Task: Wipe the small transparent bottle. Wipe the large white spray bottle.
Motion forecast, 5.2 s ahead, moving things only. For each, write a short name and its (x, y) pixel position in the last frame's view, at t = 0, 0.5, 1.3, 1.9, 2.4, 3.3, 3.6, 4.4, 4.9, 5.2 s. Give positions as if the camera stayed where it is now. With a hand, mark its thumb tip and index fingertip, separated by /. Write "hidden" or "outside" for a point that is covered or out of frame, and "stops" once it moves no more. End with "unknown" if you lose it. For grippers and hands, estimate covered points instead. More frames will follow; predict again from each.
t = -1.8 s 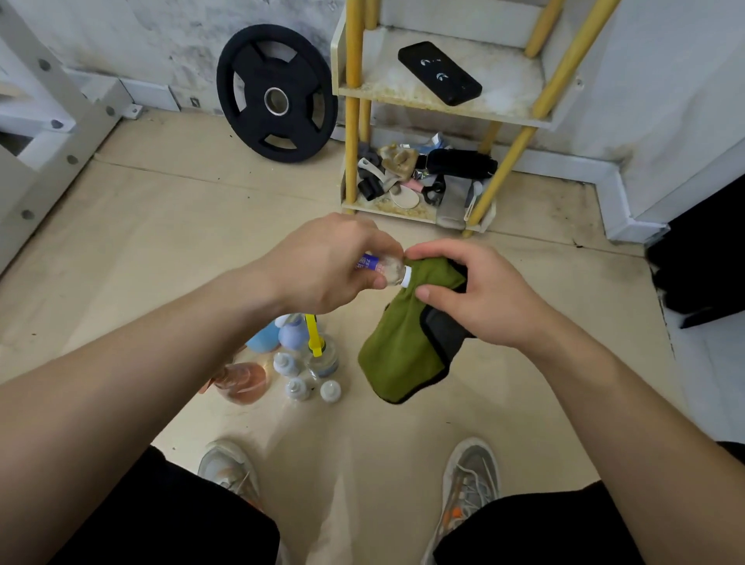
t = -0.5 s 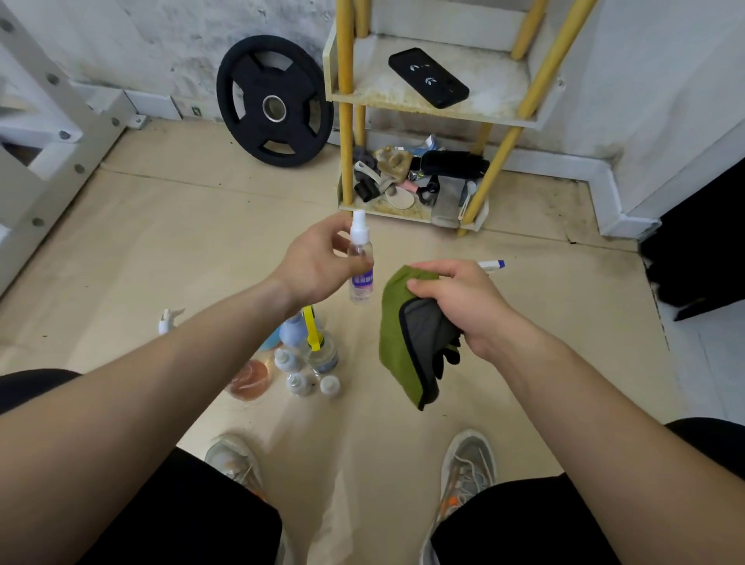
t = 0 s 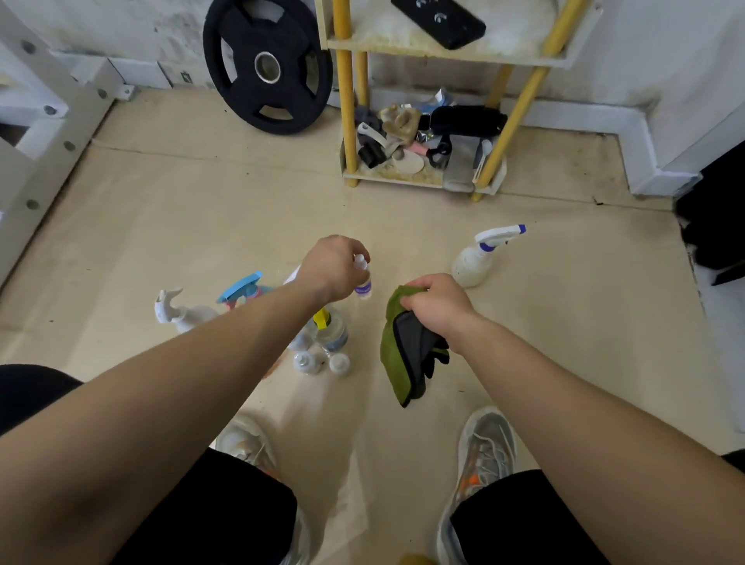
small transparent bottle: (363, 280) hidden hidden (349, 299) stops
green and grey cloth: (410, 343) (402, 345) (431, 344) (478, 338) (495, 297) (494, 179) (467, 137) (428, 200) (433, 207) (454, 199)
large white spray bottle with blue nozzle: (478, 257) (478, 257) (478, 257) (485, 254) (473, 227) (387, 167) (381, 220) (365, 240) (361, 243) (361, 225)
left hand: (362, 268)/(364, 262) (347, 279)/(349, 275) (398, 275)/(391, 264) (494, 259)/(484, 237) (484, 225)/(479, 213) (414, 121)/(431, 86) (419, 162)/(418, 163) (409, 175)/(416, 166) (399, 188)/(393, 197) (380, 191)/(390, 179)
right hand: (402, 298)/(397, 291) (403, 311)/(398, 304) (443, 309)/(442, 303) (512, 314)/(514, 306) (516, 258)/(521, 248) (545, 78)/(564, 36) (460, 86)/(483, 39) (427, 159)/(417, 111) (411, 175)/(387, 142) (484, 111)/(480, 70)

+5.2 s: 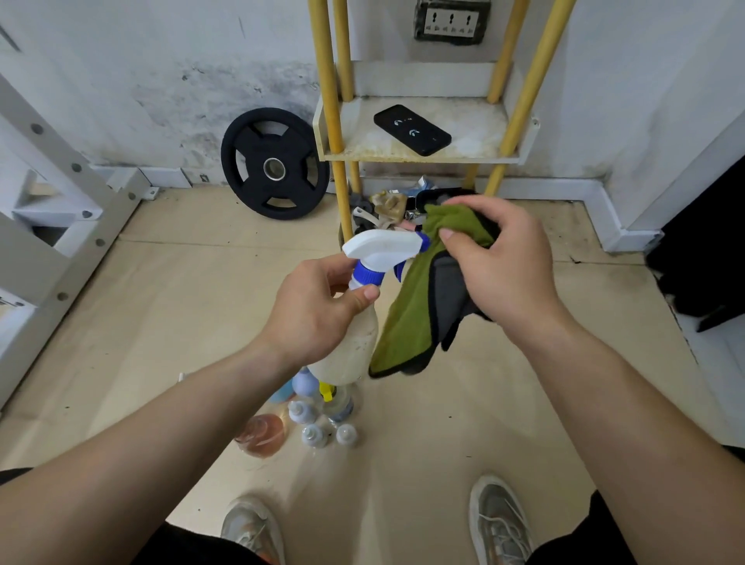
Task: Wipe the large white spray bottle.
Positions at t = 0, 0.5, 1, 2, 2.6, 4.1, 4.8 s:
green and grey cloth: (431, 291) (424, 314) (454, 322) (446, 324) (395, 289) (402, 283) (397, 293)
large white spray bottle with blue nozzle: (359, 312) (378, 285) (375, 299) (353, 303) (352, 320) (360, 316) (356, 314)
left hand: (372, 286)/(380, 276) (382, 291)/(386, 271) (374, 308)/(380, 290) (374, 290)/(366, 280) (389, 269)/(387, 254) (371, 251)/(378, 255) (376, 262)/(359, 262)
right hand: (445, 226)/(438, 201) (438, 249)/(412, 223) (455, 260)/(416, 245) (461, 255)/(432, 239) (394, 267)/(366, 239) (393, 250)/(391, 231) (399, 262)/(384, 234)

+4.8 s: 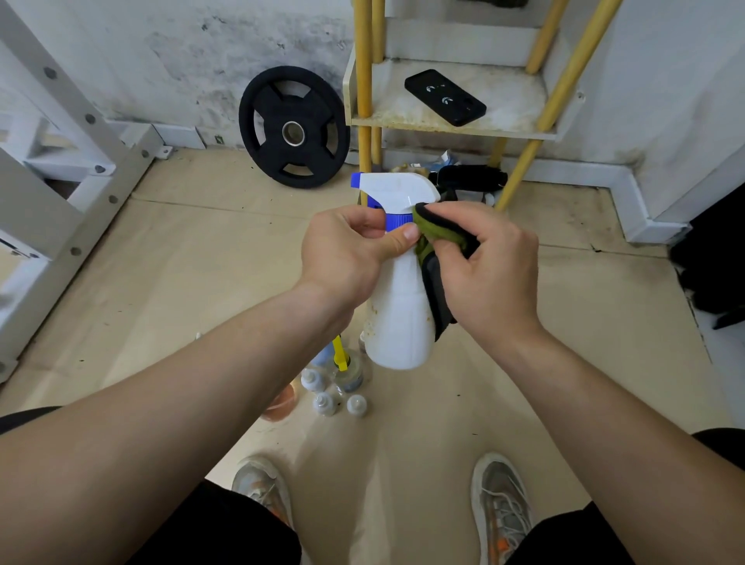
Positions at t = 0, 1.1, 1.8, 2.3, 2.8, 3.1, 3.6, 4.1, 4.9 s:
green and grey cloth: (435, 262) (438, 266) (453, 283) (412, 277) (408, 299) (413, 314) (427, 302) (441, 352) (444, 347)
large white spray bottle with blue nozzle: (398, 280) (390, 269) (399, 262) (375, 259) (351, 249) (361, 259) (378, 269) (361, 239) (392, 214)
left hand: (415, 229)/(396, 228) (400, 222)/(389, 218) (390, 208)/(398, 214) (371, 206)/(385, 220) (327, 191)/(341, 210) (339, 197)/(347, 222) (361, 205)/(357, 236) (317, 187)/(311, 197) (356, 179)/(371, 176)
right hand: (441, 230)/(427, 199) (441, 223)/(430, 191) (455, 223)/(446, 203) (404, 265)/(392, 239) (403, 300)/(395, 280) (408, 299)/(398, 281) (414, 286)/(406, 268) (429, 278)/(429, 270) (415, 281)/(424, 243)

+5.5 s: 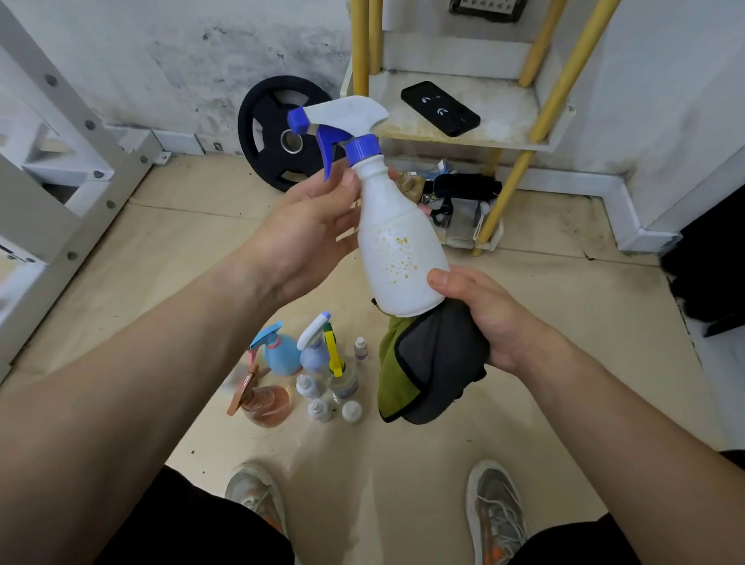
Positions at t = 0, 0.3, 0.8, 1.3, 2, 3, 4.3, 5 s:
green and grey cloth: (431, 361) (430, 365) (447, 276) (423, 264) (407, 272) (405, 292) (436, 350) (423, 250)
large white spray bottle with blue nozzle: (385, 219) (376, 223) (385, 260) (394, 281) (368, 263) (358, 263) (404, 240) (400, 274)
left hand: (360, 178)/(380, 171) (356, 177)/(378, 174) (378, 213)/(395, 213) (386, 218)/(401, 223) (359, 203)/(366, 219) (345, 207)/(351, 220) (376, 183)/(397, 191) (389, 219)/(391, 235)
right hand: (428, 281)/(401, 281) (400, 301)/(399, 279) (428, 233)/(435, 214) (400, 249)/(399, 216) (395, 296)/(390, 260) (393, 310)/(390, 282) (441, 291)/(417, 267) (422, 257)/(408, 238)

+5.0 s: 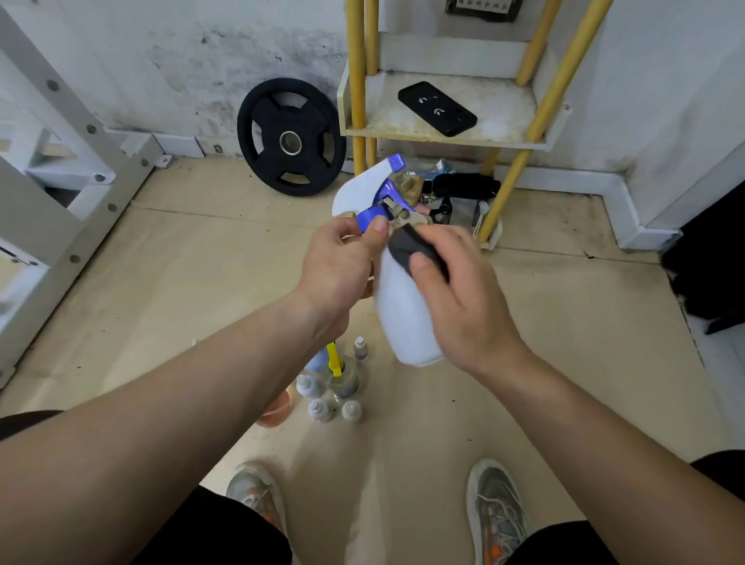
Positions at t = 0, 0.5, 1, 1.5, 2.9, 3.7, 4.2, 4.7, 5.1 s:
green and grey cloth: (417, 249) (397, 294) (430, 288) (404, 362) (420, 323) (421, 310) (436, 314) (425, 313) (414, 296)
large white spray bottle with blue nozzle: (396, 274) (372, 267) (386, 283) (408, 266) (353, 239) (354, 241) (365, 244) (359, 245) (350, 247)
left hand: (384, 219)/(387, 235) (378, 205)/(368, 232) (394, 208)/(389, 232) (387, 221)/(406, 229) (324, 213)/(326, 222) (369, 206)/(357, 225) (375, 208)/(364, 226) (373, 210)/(358, 228) (360, 214)/(346, 232)
right hand: (416, 256)/(402, 237) (395, 299)/(385, 262) (389, 285)/(401, 250) (406, 305)/(409, 246) (443, 257)/(430, 225) (433, 262)/(426, 241) (446, 249)/(437, 228) (435, 253)/(425, 237) (412, 297)/(399, 274)

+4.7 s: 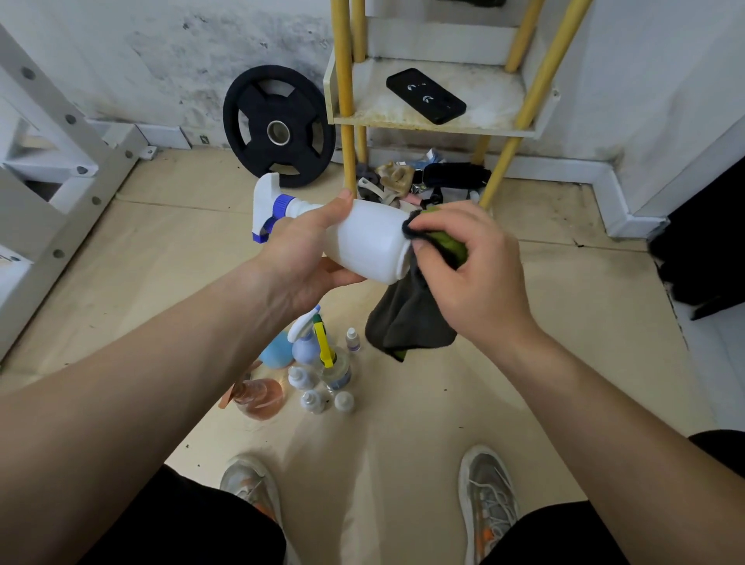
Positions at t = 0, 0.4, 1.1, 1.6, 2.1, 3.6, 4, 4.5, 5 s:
green and grey cloth: (412, 301) (402, 284) (420, 299) (417, 302) (414, 317) (425, 367) (418, 360) (438, 382) (433, 402)
large white spray bottle with blue nozzle: (346, 233) (337, 236) (354, 242) (343, 230) (367, 209) (377, 265) (384, 291) (403, 308) (406, 348)
left hand: (359, 198)/(345, 216) (346, 202)/(333, 221) (359, 207)/(349, 225) (319, 206)/(320, 214) (366, 182)/(364, 188) (392, 255)/(387, 244) (401, 260)/(399, 265) (415, 281)/(403, 265) (419, 329)/(421, 328)
right hand: (421, 240)/(412, 224) (399, 285)/(386, 262) (431, 234)/(427, 218) (428, 243)/(422, 228) (433, 236)/(428, 222) (399, 272)/(403, 232) (398, 281)/(399, 262) (422, 297)/(417, 278) (420, 344)/(407, 336)

